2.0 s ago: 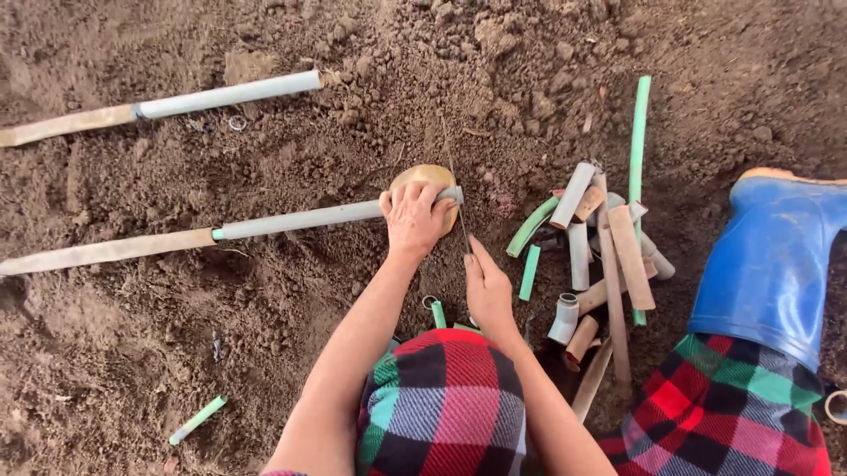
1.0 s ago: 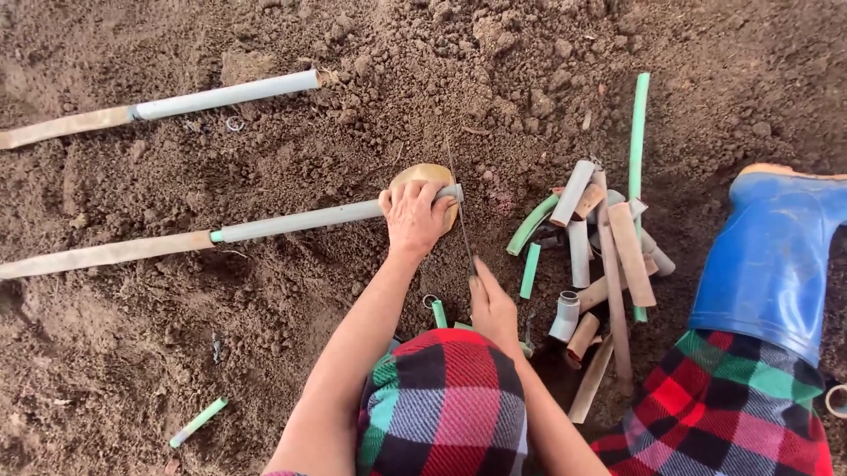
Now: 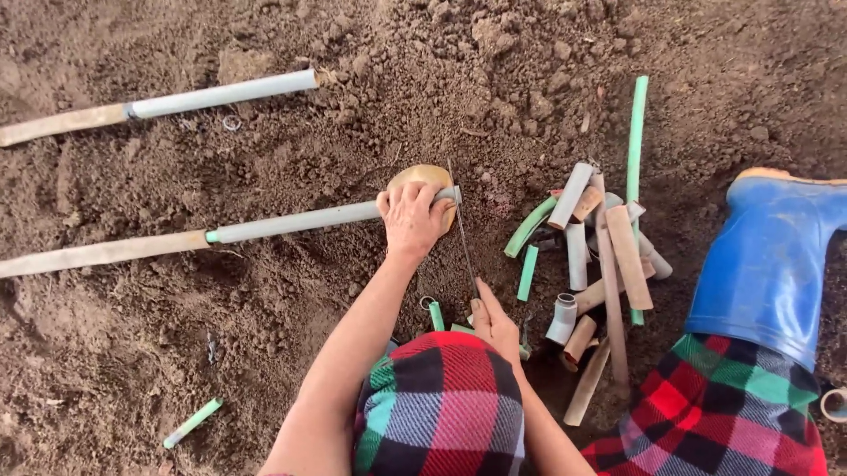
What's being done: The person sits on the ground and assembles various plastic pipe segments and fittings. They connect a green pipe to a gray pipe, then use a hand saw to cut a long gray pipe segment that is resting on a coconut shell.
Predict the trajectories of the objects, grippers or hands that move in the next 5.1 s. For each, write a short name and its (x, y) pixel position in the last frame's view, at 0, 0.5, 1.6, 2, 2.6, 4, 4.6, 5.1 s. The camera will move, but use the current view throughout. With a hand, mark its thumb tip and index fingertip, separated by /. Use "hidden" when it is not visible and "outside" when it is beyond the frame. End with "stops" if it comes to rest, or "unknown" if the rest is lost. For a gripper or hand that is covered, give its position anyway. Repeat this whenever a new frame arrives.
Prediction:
thin hand saw blade: (463, 237) (464, 237) (456, 200) (456, 207) (460, 210) (463, 211) (469, 233) (470, 232)
right hand: (476, 304)/(480, 280) (481, 303)/(480, 278) (469, 262)/(470, 242) (470, 271)/(469, 251) (472, 276)/(472, 254) (474, 276)/(473, 255) (483, 301)/(483, 275) (481, 300)/(483, 276)

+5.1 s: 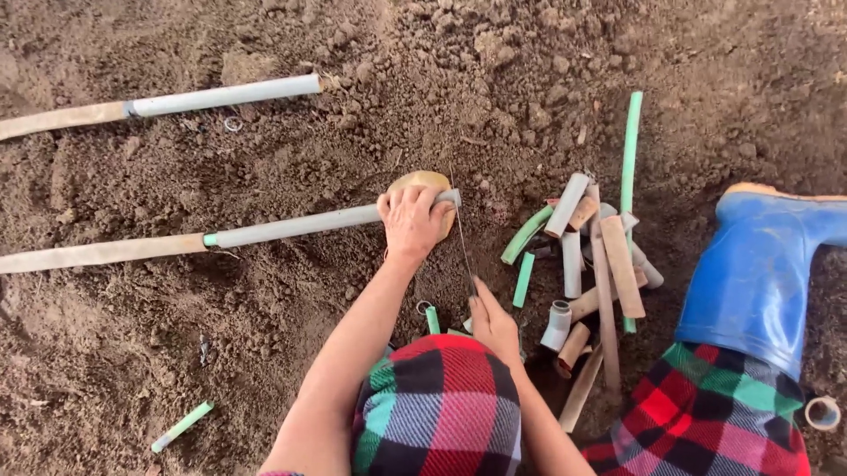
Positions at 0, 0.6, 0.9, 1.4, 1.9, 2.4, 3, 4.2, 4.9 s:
thin hand saw blade: (463, 237) (456, 201) (463, 235) (460, 227) (456, 217) (452, 200) (456, 220) (458, 213) (462, 227)
right hand: (474, 305)/(475, 280) (470, 264)/(470, 244) (478, 301)/(478, 278) (475, 293)/(473, 271) (467, 282)/(467, 261) (470, 261)/(468, 241) (472, 286)/(470, 264) (469, 273)/(470, 253) (475, 290)/(476, 268)

